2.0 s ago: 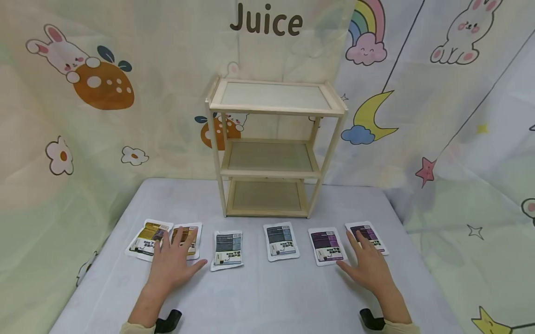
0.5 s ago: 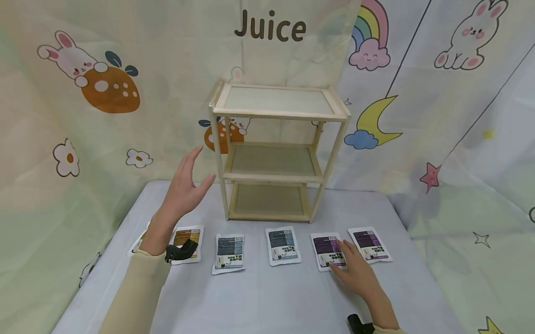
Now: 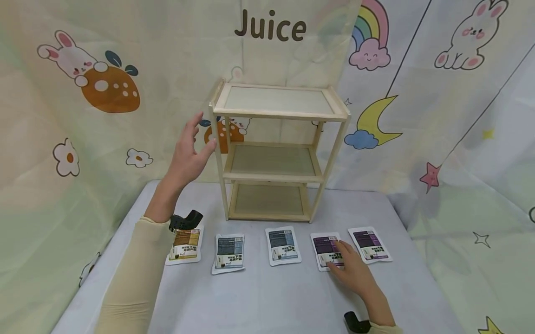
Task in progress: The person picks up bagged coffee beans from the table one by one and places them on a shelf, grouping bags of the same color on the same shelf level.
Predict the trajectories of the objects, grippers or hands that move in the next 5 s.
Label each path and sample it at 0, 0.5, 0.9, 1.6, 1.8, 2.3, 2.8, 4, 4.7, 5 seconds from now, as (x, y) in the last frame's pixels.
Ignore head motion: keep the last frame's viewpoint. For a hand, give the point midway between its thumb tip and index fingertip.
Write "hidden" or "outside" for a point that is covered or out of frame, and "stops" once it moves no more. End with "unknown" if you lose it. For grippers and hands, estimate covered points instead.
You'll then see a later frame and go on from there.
purple coffee bag: (329, 250) (329, 250) (329, 250) (329, 250) (329, 250) (329, 250) (328, 251) (322, 250) (316, 253) (316, 242)
left hand: (209, 125) (210, 98) (221, 95) stops
right hand: (333, 254) (331, 253) (333, 253) (333, 253) (333, 252) (330, 250) (327, 249) (321, 247) (314, 244) (313, 234)

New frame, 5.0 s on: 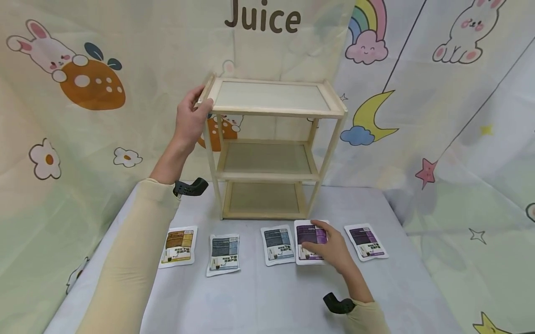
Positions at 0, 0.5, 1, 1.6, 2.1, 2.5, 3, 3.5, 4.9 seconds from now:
purple coffee bag: (313, 242) (302, 207) (288, 148) (265, 80) (245, 77) (240, 88) (240, 91) stops
right hand: (309, 234) (298, 200) (283, 139) (260, 69) (241, 67) (236, 77) (236, 84) (237, 85) (370, 130)

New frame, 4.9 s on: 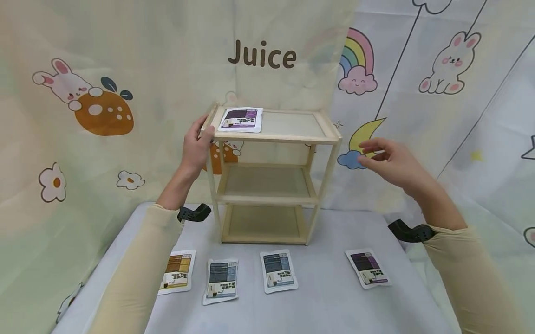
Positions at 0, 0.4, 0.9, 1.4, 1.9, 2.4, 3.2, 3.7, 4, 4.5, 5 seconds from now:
purple coffee bag: (368, 267) (368, 267) (368, 267) (366, 267) (363, 267) (358, 262) (372, 199) (379, 157) (365, 140) (351, 116) (312, 109)
right hand: (361, 153) (367, 203) (373, 246) (367, 263) (364, 266) (357, 259) (370, 194) (374, 149) (362, 133) (346, 106) (308, 102)

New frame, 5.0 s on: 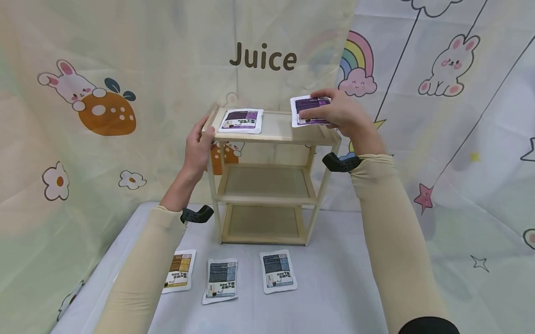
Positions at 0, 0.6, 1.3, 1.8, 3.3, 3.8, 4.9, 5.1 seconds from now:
purple coffee bag: (312, 110) (296, 119) (293, 123) stops
right hand: (308, 103) (290, 112) (289, 118) (298, 102) (333, 166) (311, 215) (280, 264) (278, 266)

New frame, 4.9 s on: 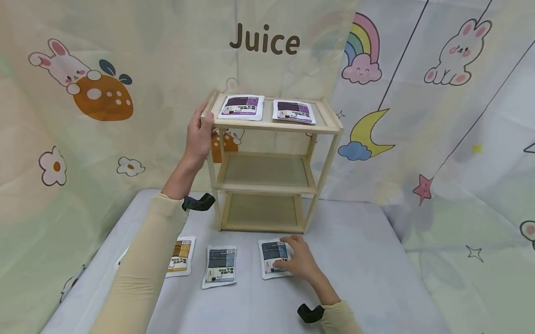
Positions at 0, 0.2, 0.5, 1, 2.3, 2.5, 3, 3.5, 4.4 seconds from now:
blue-gray coffee bag: (276, 258) (276, 258) (276, 257) (274, 256) (263, 204) (261, 191) (249, 169) (242, 166) (242, 167)
right hand: (279, 253) (276, 254) (274, 257) (270, 256) (260, 202) (257, 189) (246, 164) (239, 161) (241, 163)

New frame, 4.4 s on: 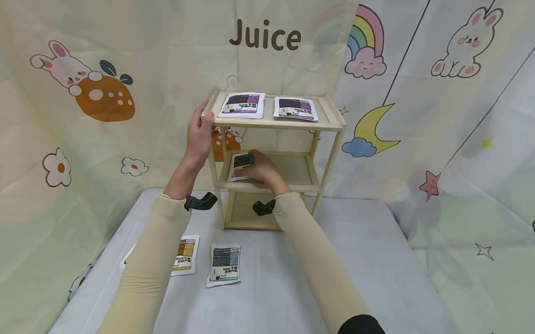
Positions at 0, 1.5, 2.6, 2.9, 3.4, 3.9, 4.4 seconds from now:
right hand: (243, 162) (248, 196) (223, 265) (220, 268) (218, 263) (220, 261) (232, 251)

